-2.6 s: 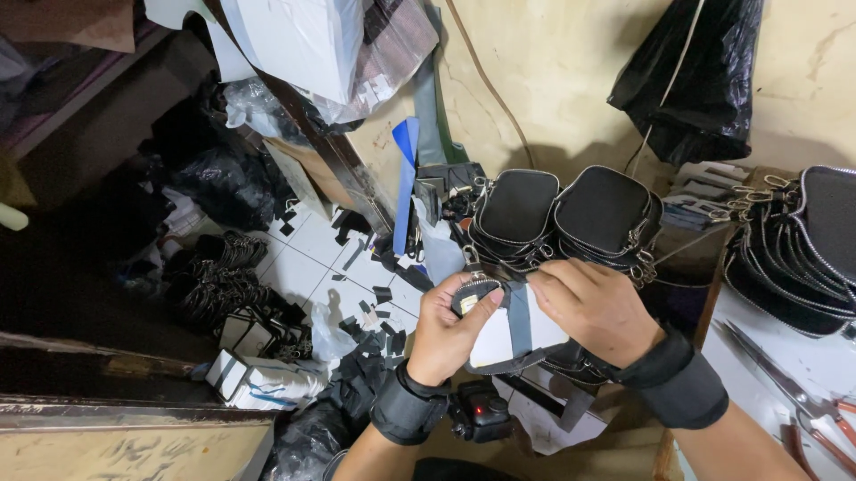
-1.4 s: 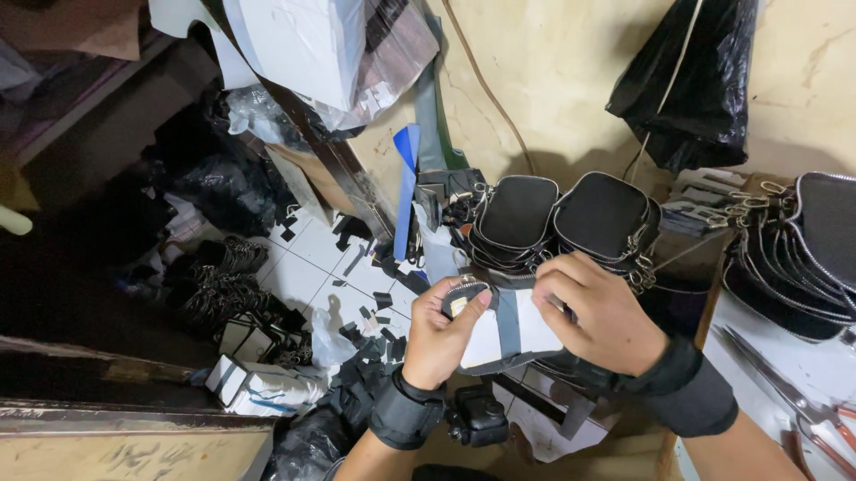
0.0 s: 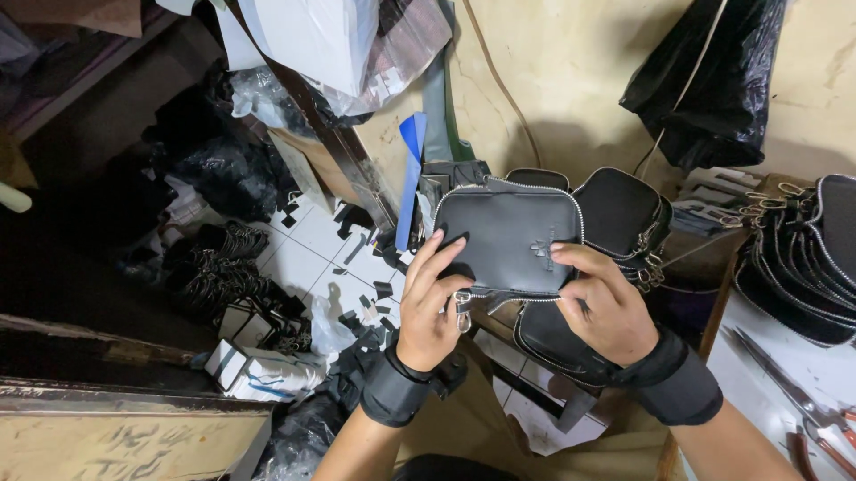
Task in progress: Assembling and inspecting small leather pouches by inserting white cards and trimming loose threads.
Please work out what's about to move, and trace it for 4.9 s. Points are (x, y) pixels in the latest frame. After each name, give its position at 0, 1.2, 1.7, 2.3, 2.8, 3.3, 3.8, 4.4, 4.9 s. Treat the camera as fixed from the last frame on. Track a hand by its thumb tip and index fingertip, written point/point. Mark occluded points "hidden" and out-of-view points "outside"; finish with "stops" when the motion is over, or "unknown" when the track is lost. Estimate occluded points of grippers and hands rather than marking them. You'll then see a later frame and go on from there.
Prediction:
black zippered leather pouch with white card: (508, 242) (515, 321) (523, 292) (524, 291) (524, 292) (525, 293) (512, 281) stops
left hand: (464, 283)/(472, 283) (503, 311)/(505, 281) (492, 315)/(510, 288) (495, 316)/(514, 289) (508, 326)/(525, 301) (501, 318)/(513, 286) (499, 321)/(518, 291) (492, 323)/(520, 297) (506, 353)/(516, 295)
right hand: (563, 274)/(565, 294) (554, 290)/(543, 276) (527, 306)/(532, 298) (544, 285)/(546, 278) (540, 290)/(540, 284) (546, 304)/(548, 303) (539, 292)/(536, 287) (548, 298)/(544, 302) (537, 296)/(533, 291)

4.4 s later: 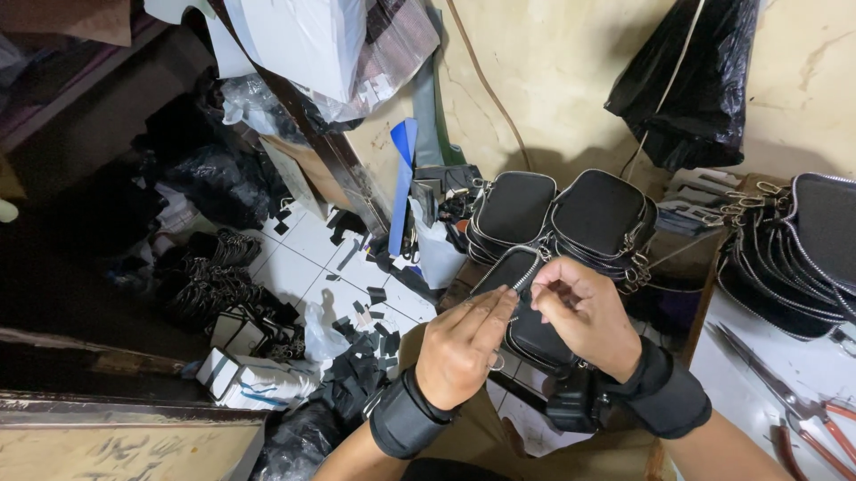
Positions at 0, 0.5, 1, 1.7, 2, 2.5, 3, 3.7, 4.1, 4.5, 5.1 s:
black zippered leather pouch with white card: (506, 281) (505, 280) (499, 280) (497, 281) (492, 279) (481, 249) (485, 240) (496, 227) (490, 217) (478, 240) (479, 266)
large scissors with orange handles: (792, 404) (792, 404) (792, 404) (792, 404) (792, 404) (792, 404) (792, 404) (792, 404) (792, 404) (792, 404) (836, 394)
left hand: (485, 321)/(512, 296) (499, 351)/(509, 293) (501, 316)/(516, 299) (498, 314)/(513, 300) (502, 315)/(513, 302) (512, 313)/(519, 289) (504, 292)/(510, 277) (488, 298)/(493, 321) (502, 276)/(507, 284) (490, 274)/(494, 280) (488, 279)/(485, 293)
right hand: (541, 296)/(537, 300) (529, 294)/(526, 290) (536, 296)/(535, 301) (532, 292)/(531, 295) (549, 271)/(534, 297) (548, 274)/(538, 275) (544, 274)/(537, 269) (552, 273)/(544, 260) (545, 273)/(532, 270) (585, 286)/(576, 268) (843, 428)/(840, 373)

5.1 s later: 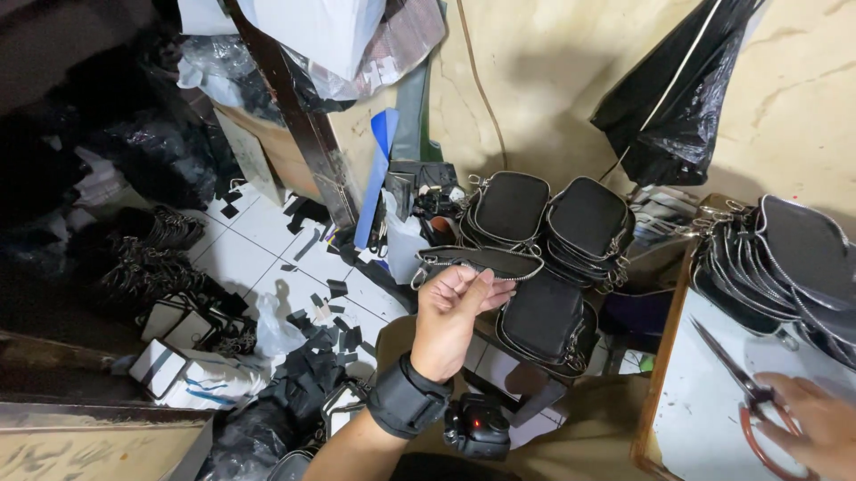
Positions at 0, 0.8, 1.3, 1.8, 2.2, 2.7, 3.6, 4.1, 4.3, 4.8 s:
black zippered leather pouch with white card: (481, 263) (482, 252) (473, 250) (481, 255) (486, 259) (484, 261) (499, 286) (521, 288) (514, 283) (533, 241)
large scissors with orange handles: (753, 391) (760, 383) (685, 331) (602, 336) (600, 339) (596, 341) (767, 408) (766, 388) stops
left hand: (490, 276)/(486, 291) (490, 285)/(491, 292) (482, 289)/(480, 298) (486, 298)/(488, 303) (492, 301)/(488, 310) (491, 300)/(484, 313) (496, 302)/(489, 310) (522, 301)/(521, 310) (511, 290)/(519, 299) (493, 304)/(451, 234)
right hand: (756, 420)/(754, 374) (774, 426)/(765, 370) (692, 359)/(685, 319) (610, 369)/(629, 365) (605, 370)/(625, 365) (607, 368)/(608, 359) (758, 431)/(779, 420) (589, 355)/(604, 295) (556, 300)/(554, 290) (586, 245)/(582, 247)

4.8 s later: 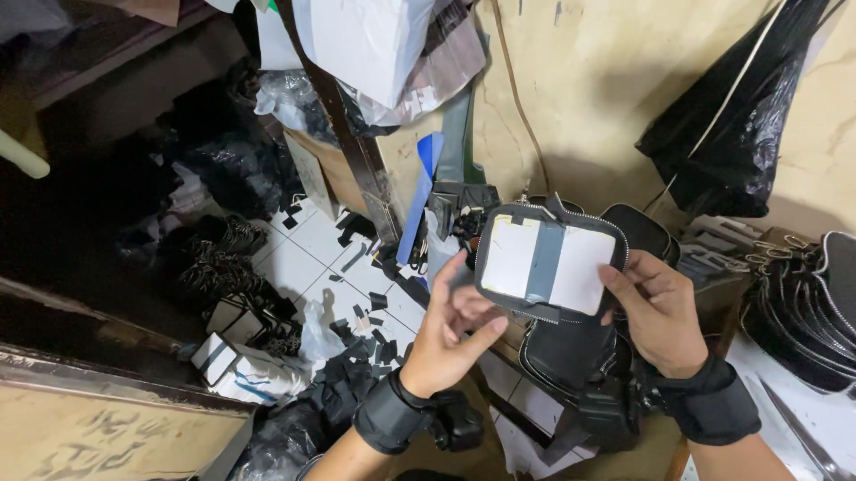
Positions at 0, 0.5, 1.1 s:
left hand: (500, 324)/(462, 253) (517, 300)/(497, 254) (533, 309)/(515, 263)
right hand: (604, 271)/(601, 273) (613, 266)/(633, 235) (554, 321)/(560, 309)

